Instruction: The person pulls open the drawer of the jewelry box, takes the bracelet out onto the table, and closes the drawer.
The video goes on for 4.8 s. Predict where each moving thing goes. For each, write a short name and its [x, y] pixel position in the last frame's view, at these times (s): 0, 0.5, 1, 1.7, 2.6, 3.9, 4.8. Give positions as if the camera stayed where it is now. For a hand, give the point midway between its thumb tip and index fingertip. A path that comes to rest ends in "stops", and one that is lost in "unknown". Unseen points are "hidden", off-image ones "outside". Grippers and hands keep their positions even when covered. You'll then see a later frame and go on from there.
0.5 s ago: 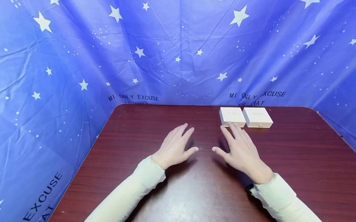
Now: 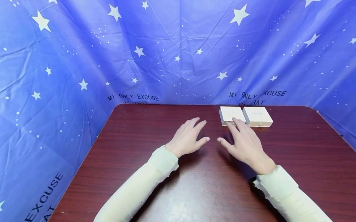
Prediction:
left hand: [212, 130] [219, 123] [227, 120] [230, 116] [230, 122] [228, 123] [228, 119]
right hand: [228, 131] [235, 126] [240, 121] [240, 121] [238, 124] [237, 128] [240, 126]

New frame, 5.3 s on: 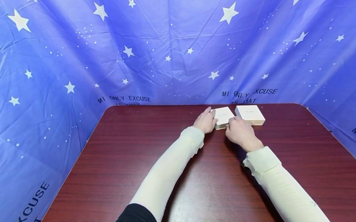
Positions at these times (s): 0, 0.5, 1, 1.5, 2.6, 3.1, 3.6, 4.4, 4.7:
white jewelry box with sliding drawer: [223, 117] [223, 118] [222, 119] [221, 119] [217, 122] [216, 123] [214, 124] [211, 125] [210, 125]
left hand: [221, 116] [220, 119] [219, 120] [218, 121] [215, 122] [214, 123] [212, 124] [210, 125] [209, 125]
right hand: [236, 127] [234, 127] [232, 129] [231, 129] [228, 128] [226, 128] [224, 130] [222, 131] [221, 131]

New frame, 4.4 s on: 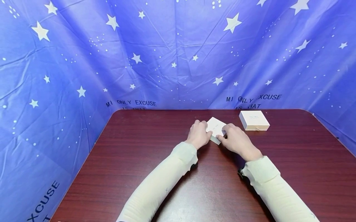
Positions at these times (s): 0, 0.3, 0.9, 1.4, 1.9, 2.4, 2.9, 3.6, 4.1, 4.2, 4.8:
white jewelry box with sliding drawer: [215, 129] [215, 130] [213, 131] [212, 131] [211, 132] [210, 133] [209, 134] [207, 135] stops
left hand: [214, 129] [213, 130] [212, 130] [210, 131] [209, 132] [207, 132] [207, 133] [205, 134] [203, 135] stops
right hand: [226, 135] [225, 135] [224, 136] [223, 136] [221, 137] [221, 137] [220, 137] [219, 139] [217, 141] stops

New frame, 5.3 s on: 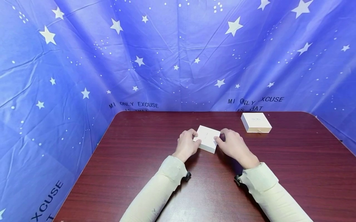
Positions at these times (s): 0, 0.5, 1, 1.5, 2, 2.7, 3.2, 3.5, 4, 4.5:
white jewelry box with sliding drawer: [207, 139] [207, 139] [206, 139] [206, 140] [204, 140] [201, 140] [200, 141] [198, 141] stops
left hand: [204, 138] [202, 137] [202, 138] [201, 139] [199, 142] [197, 142] [195, 143] [194, 143] stops
right hand: [223, 137] [223, 142] [222, 143] [220, 144] [218, 144] [216, 145] [214, 145] [213, 146] [211, 146] [210, 145]

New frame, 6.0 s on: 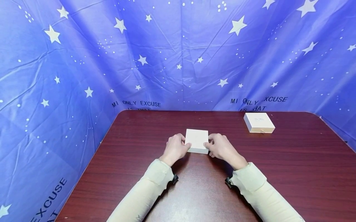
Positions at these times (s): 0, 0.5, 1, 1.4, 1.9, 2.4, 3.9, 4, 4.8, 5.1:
right hand: [211, 145] [211, 146] [210, 146] [210, 145] [216, 138] [214, 141] [216, 143] stops

